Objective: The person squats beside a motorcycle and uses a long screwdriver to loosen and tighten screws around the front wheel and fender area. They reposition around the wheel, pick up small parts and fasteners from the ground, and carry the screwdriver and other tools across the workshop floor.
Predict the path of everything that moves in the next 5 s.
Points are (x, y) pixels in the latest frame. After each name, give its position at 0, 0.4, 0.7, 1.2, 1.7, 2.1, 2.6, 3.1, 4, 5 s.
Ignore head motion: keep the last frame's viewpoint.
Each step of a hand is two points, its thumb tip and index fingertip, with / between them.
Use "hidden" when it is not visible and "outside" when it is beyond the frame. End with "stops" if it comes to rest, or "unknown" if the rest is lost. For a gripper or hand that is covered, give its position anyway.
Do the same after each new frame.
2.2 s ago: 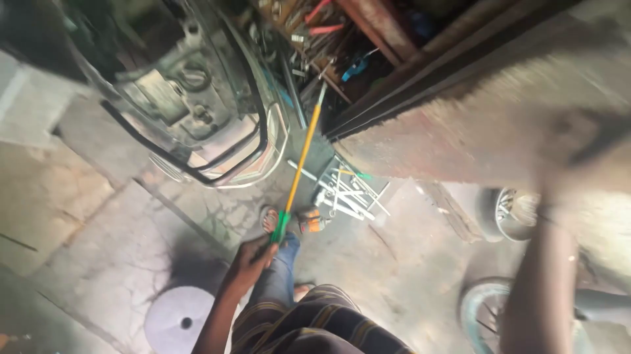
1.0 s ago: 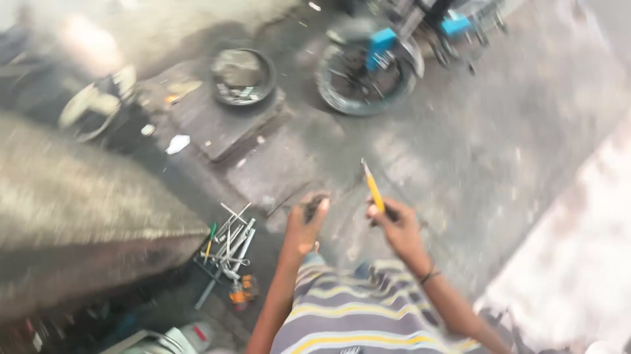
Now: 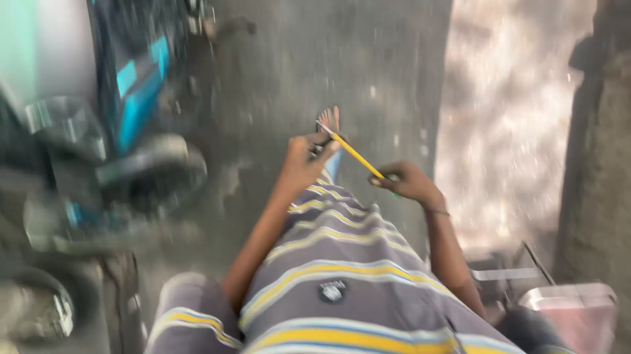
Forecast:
long yellow screwdriver with green handle: (359, 158) (485, 16) outside outside outside outside hidden hidden hidden outside
small metal screws: (315, 150) outside outside outside outside outside hidden hidden hidden hidden
left hand: (338, 153)/(335, 151) outside outside outside outside outside unknown
right hand: (384, 206)/(376, 198) (477, 39)/(478, 54) outside outside outside outside unknown

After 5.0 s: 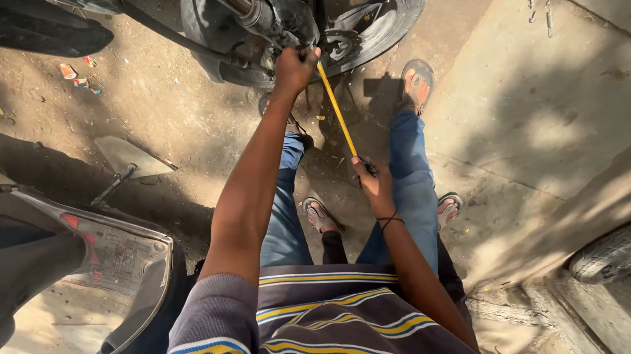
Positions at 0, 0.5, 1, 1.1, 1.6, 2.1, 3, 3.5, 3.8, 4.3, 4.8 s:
long yellow screwdriver with green handle: (340, 118) (337, 116) (336, 120) (334, 122) (328, 125) (325, 128) (328, 124) (320, 128) (328, 124) (333, 127) (330, 130)
left hand: (320, 51)/(312, 57) (317, 48)/(301, 55) (313, 55)/(299, 57) (314, 53)/(298, 55) (324, 89)/(331, 101) (329, 124)/(342, 136) (321, 121)/(344, 140) (329, 130)/(332, 138) (341, 139)/(342, 150) (341, 135)/(347, 144) (336, 141)/(345, 151)
right hand: (353, 160)/(351, 161) (349, 156)/(349, 155) (349, 158)/(346, 158) (348, 158)/(345, 159) (346, 158)/(340, 173) (342, 162)/(331, 184) (352, 167)/(335, 172) (336, 169)/(319, 182) (339, 174)/(334, 190) (361, 166)/(343, 180) (341, 177)/(343, 181)

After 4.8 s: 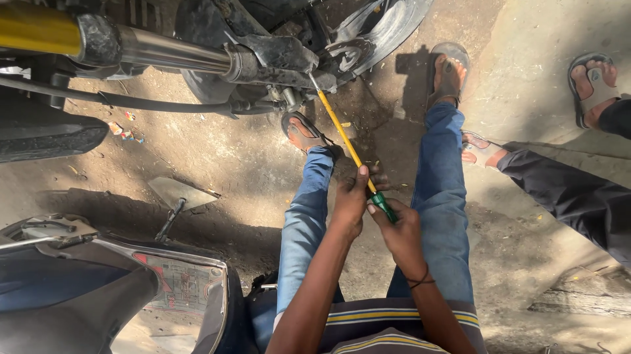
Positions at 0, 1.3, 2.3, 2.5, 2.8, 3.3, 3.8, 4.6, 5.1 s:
left hand: (361, 165)/(374, 170) (366, 174)/(370, 185) (370, 171)/(381, 179) (378, 178)/(386, 185) (376, 180)/(385, 184) (373, 176)/(382, 184) (369, 170)/(374, 181) (363, 167)/(373, 176) (375, 176)/(374, 171)
right hand: (372, 205)/(375, 207) (372, 205)/(375, 196) (373, 207)/(368, 212) (375, 206)/(373, 206) (388, 201)/(373, 201) (383, 209)/(379, 192) (365, 209)/(375, 192) (372, 210)/(364, 204) (389, 206)/(372, 211)

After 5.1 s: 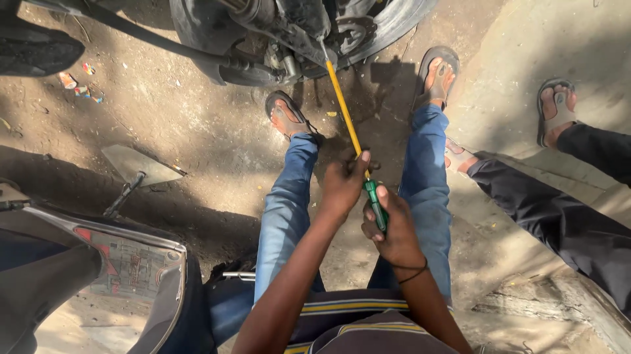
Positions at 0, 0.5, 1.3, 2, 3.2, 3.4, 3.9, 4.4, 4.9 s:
long yellow screwdriver with green handle: (354, 138) (353, 137) (353, 137) (354, 138) (360, 139) (353, 130) (351, 124) (352, 125) (351, 135)
left hand: (376, 163)/(372, 159) (360, 168)/(371, 192) (375, 167)/(375, 179) (363, 160)/(367, 186) (375, 156)/(381, 158) (374, 154)/(374, 160) (371, 150)/(376, 158) (365, 155)/(373, 164) (366, 153)/(371, 155)
right hand: (385, 195)/(366, 199) (416, 201)/(419, 173) (409, 216)/(416, 176) (419, 199)/(409, 182) (375, 208)/(378, 191) (373, 199)/(385, 181) (370, 195)/(375, 184) (360, 197)/(363, 178) (371, 203)/(360, 197)

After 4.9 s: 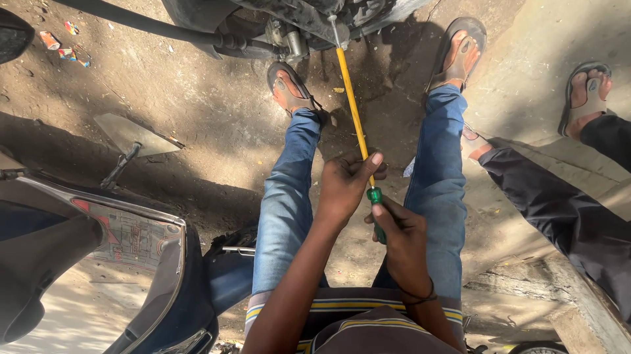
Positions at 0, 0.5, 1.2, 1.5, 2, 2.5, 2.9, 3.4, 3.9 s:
long yellow screwdriver with green handle: (359, 132) (358, 131) (356, 127) (358, 135) (357, 131) (363, 129) (363, 125) (418, 169) (427, 163)
left hand: (375, 155)/(380, 154) (373, 153)/(374, 143) (376, 145)/(365, 137) (368, 145)/(366, 135) (338, 55)/(323, 42) (343, 9)/(325, 13) (333, 16)/(327, 20) (362, 37)/(358, 21) (354, 53)/(361, 30)
right hand: (378, 210)/(365, 200) (393, 210)/(364, 207) (368, 212)/(370, 200) (378, 198)/(381, 194) (365, 194)/(366, 189) (363, 190)/(371, 176) (370, 194)/(378, 178) (418, 210)/(416, 209) (429, 199)/(424, 197)

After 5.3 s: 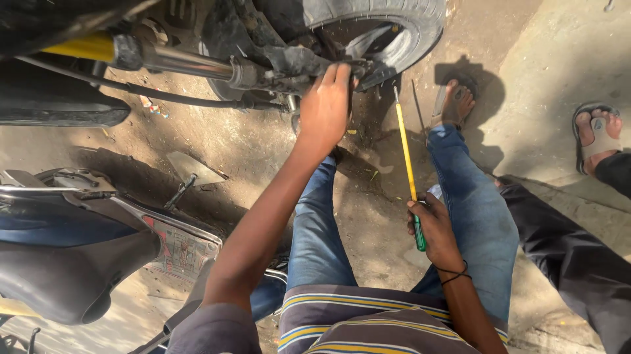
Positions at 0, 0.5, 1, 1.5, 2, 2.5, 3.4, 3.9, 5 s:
long yellow screwdriver with green handle: (409, 169) outside outside hidden outside outside outside outside outside
small metal screws: hidden (305, 233) (397, 145) (483, 79) outside hidden hidden hidden hidden
left hand: (345, 86)/(340, 78) (322, 218)/(316, 222) (403, 133)/(407, 134) (470, 68)/(465, 66) outside outside outside outside outside
right hand: (408, 204)/(408, 205) outside outside unknown

